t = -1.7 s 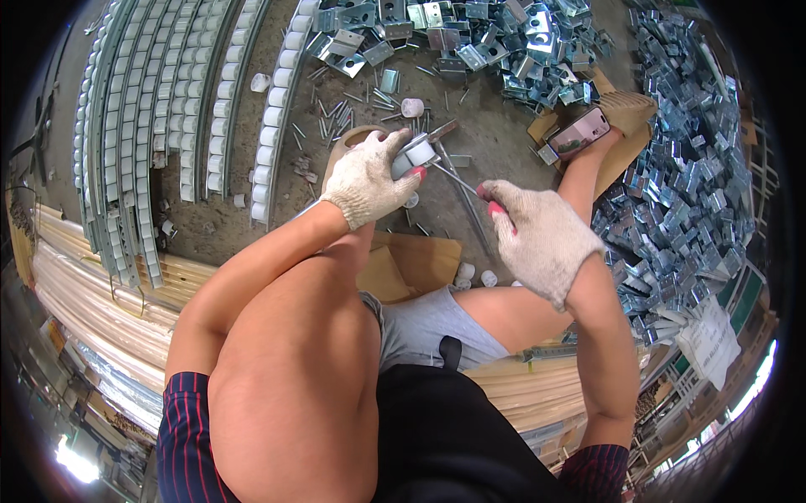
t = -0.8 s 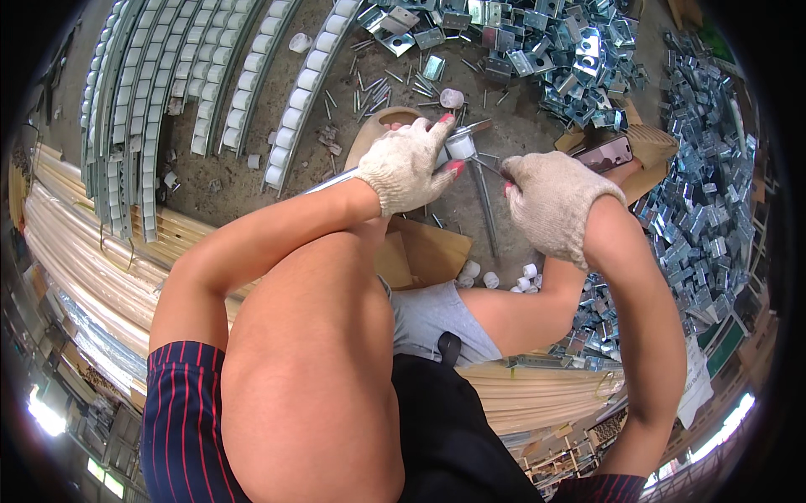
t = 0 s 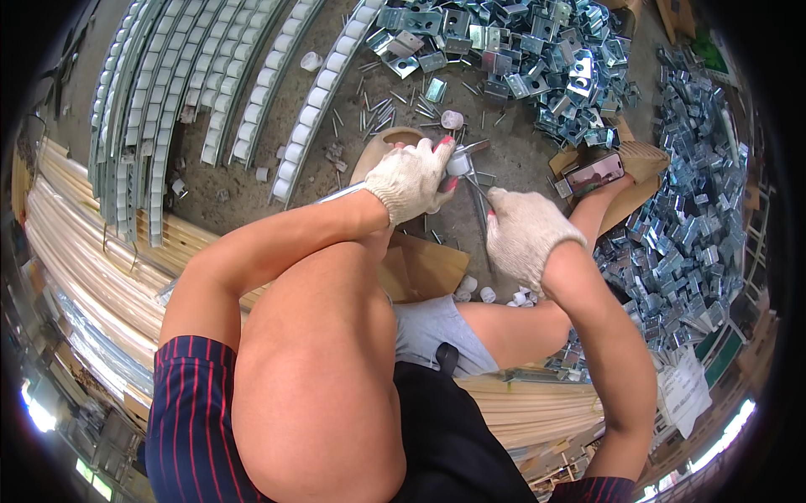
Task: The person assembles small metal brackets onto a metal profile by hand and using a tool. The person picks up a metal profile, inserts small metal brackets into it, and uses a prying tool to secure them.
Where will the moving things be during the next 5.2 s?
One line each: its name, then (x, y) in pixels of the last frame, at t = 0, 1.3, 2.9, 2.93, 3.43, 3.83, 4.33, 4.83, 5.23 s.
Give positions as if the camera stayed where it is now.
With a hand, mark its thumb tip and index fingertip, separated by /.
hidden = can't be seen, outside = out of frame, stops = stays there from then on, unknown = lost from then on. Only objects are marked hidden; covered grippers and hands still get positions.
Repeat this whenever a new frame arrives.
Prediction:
metal profile with white rollers: (343, 194) (438, 166) (339, 222) (338, 225) (331, 228) (332, 224) (331, 227) (340, 229) (337, 233)
yellow-handled screwdriver: (481, 191) (594, 175) (536, 191) (547, 173) (538, 182) (520, 183) hidden hidden hidden
left hand: (446, 187)/(445, 142) (438, 187)/(437, 141) (429, 191)/(414, 167) (427, 194)/(411, 168) (427, 198)/(411, 160) (418, 199)/(403, 151) (424, 201)/(408, 154) (426, 209)/(415, 174) (420, 215)/(414, 176)
right hand: (496, 220)/(500, 216) (593, 213)/(585, 189) (508, 164)/(503, 164) (499, 159)/(495, 161) (504, 180)/(486, 172) (517, 196)/(504, 197) (499, 206)/(509, 194) (495, 185)/(487, 166) (492, 160)/(488, 172)

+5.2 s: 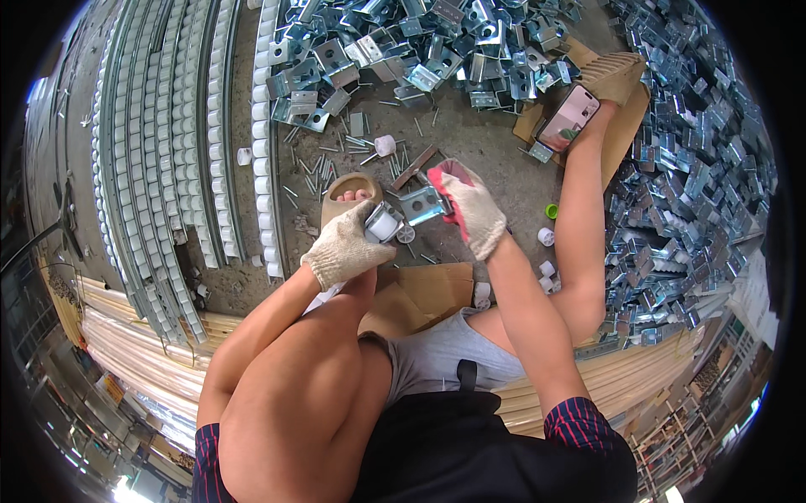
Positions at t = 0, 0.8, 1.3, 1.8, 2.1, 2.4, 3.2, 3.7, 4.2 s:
metal profile with white rollers: (324, 297) (385, 231) (385, 230) (380, 230) (324, 294) (318, 286) (308, 295) (317, 293) (315, 296)
yellow-handled screwdriver: hidden hidden hidden hidden (466, 183) (485, 207) stops
metal-handled hammer: (424, 180) (424, 180) (424, 180) (424, 180) (424, 180) (452, 208) (491, 198) (541, 183) (477, 211)
small metal bracket: (424, 205) (409, 199) (409, 200) (406, 201) (411, 192) (400, 179) (387, 181) (397, 181) (391, 188)
left hand: (391, 252)/(377, 214) (388, 248)/(380, 212) (397, 251)/(385, 208) (396, 250)/(383, 205) (394, 246)/(381, 201) (387, 234)/(374, 187) (375, 241)/(368, 186) (380, 236)/(374, 185) (379, 234)/(368, 197)
right hand: (434, 170)/(436, 183) (412, 153)/(407, 164) (405, 163)/(400, 171) (400, 160)/(399, 174) (461, 206)/(472, 198) (457, 231)/(471, 217) (519, 230)/(514, 193) (502, 246)/(491, 205) (511, 234)/(498, 202)

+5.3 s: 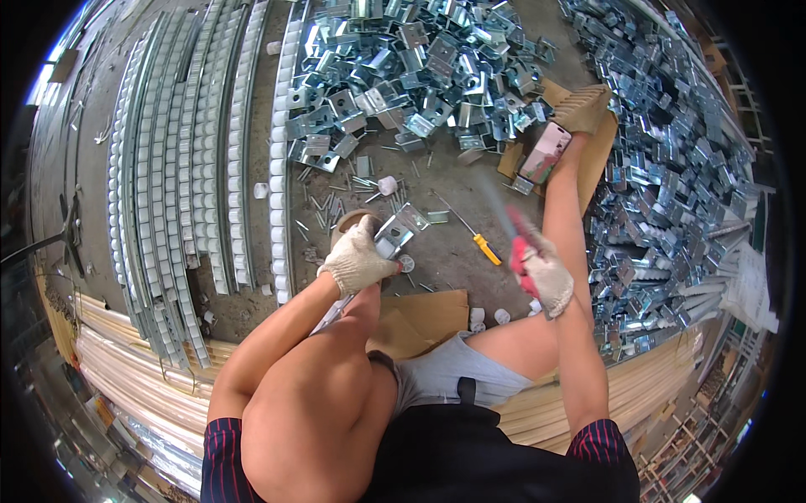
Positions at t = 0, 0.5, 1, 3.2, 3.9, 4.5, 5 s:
metal profile with white rollers: (334, 312) (333, 312) (338, 304) hidden (318, 288) (332, 278) (363, 238)
metal-handled hammer: (500, 211) (450, 248) (499, 218) (457, 220) (475, 204) stops
left hand: (399, 267)/(374, 229) (407, 268)/(377, 236) (409, 252)/(381, 219) unknown
right hand: (514, 249)/(510, 211) (483, 285)/(465, 255) (501, 275)/(487, 243) (418, 266)/(419, 243) (415, 238)/(417, 216) (380, 218)/(375, 214) (382, 221)/(379, 213)

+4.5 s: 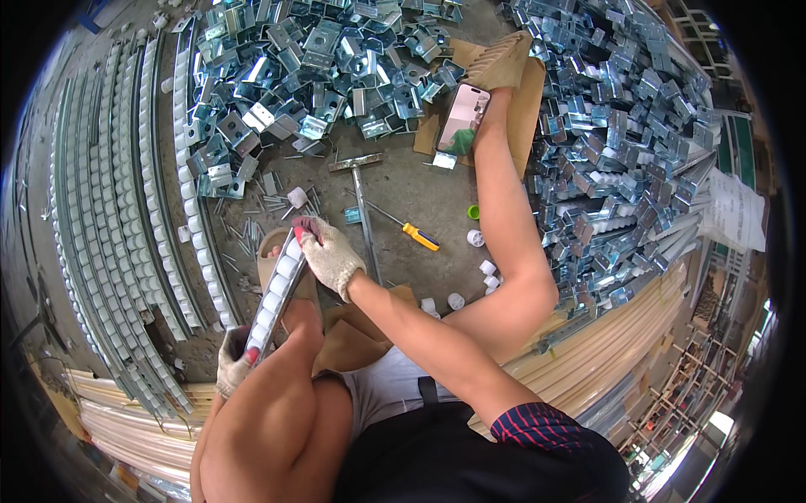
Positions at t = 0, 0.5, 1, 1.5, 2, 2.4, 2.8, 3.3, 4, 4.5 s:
metal profile with white rollers: (271, 302) (289, 256) (301, 253) (301, 254) (305, 253) (308, 249) (310, 251) (312, 249) (305, 251) (300, 247)
small metal bracket: hidden hidden hidden hidden hidden hidden hidden (251, 172) (345, 209) (359, 232)
left hand: (280, 371)/(260, 346) (315, 265)/(294, 232) (316, 266)/(294, 236) (316, 265)/(293, 237) (317, 265)/(295, 243) (321, 260)/(298, 239) (323, 259)/(299, 239) (324, 260)/(300, 236) (319, 264)/(296, 242) (328, 253)/(295, 232)
right hand: (301, 231)/(298, 227) (303, 235)/(301, 225) (356, 194)/(350, 186) (435, 120)/(452, 106) (340, 162)/(350, 142) (323, 180)/(325, 171) (259, 194)/(251, 166) (261, 193)/(261, 165) (377, 196)/(353, 209) (380, 255)/(374, 217)

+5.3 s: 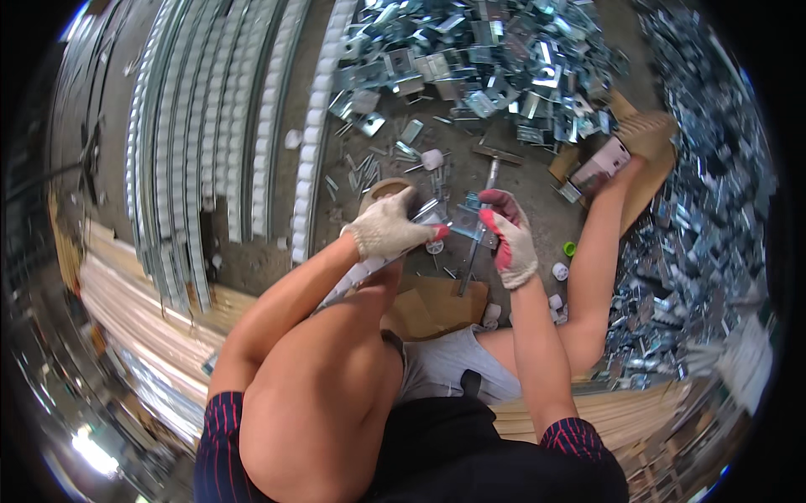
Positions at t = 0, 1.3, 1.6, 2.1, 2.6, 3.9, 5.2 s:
metal profile with white rollers: (353, 277) (352, 292) (350, 294) (352, 292) (342, 278) (338, 281) (340, 285)
metal-handled hammer: (481, 214) (481, 214) (481, 214) (481, 214) (481, 214) (508, 229) (495, 220)
small metal bracket: (467, 221) (451, 219) (446, 220) (439, 225) (426, 209) (424, 209) (419, 217)
left hand: (442, 232)/(414, 204) (434, 261)/(424, 219) (437, 264)/(427, 221) (431, 265)/(424, 225) (415, 249)/(405, 209) (412, 249)/(404, 211) (425, 247)/(409, 212)
right hand: (486, 217)/(485, 197) (449, 175)/(442, 173) (445, 178)/(437, 171) (428, 189)/(421, 183) (547, 227)/(537, 209) (495, 258)/(502, 227) (491, 254)/(503, 224)

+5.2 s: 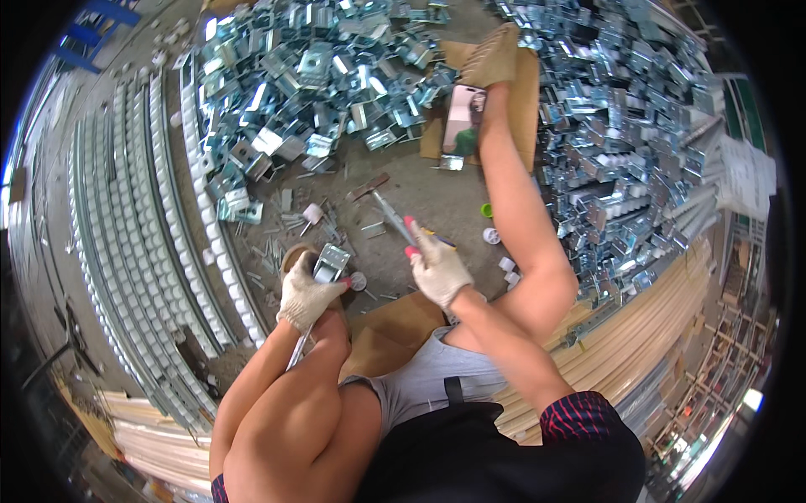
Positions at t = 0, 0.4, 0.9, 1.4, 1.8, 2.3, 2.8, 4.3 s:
metal profile with white rollers: (298, 350) (299, 344) (301, 344) (312, 325) (289, 326) (299, 325) (210, 112) hidden
small metal bracket: (332, 260) (330, 261) (325, 261) (313, 236) (304, 217) hidden hidden hidden
left hand: (349, 283)/(324, 260) (345, 282)/(321, 258) (341, 286)/(316, 251) (277, 274)/(279, 263) (322, 308)/(320, 302) (323, 310)/(317, 296) (134, 318)/(96, 304) (242, 288)/(220, 271)
right hand: (415, 253)/(410, 221) (411, 245)/(404, 225) (445, 267)/(412, 222) (342, 273)/(314, 249) (297, 290)/(305, 283) (343, 302)/(328, 280) (393, 270)/(392, 232) (490, 222)/(482, 220)

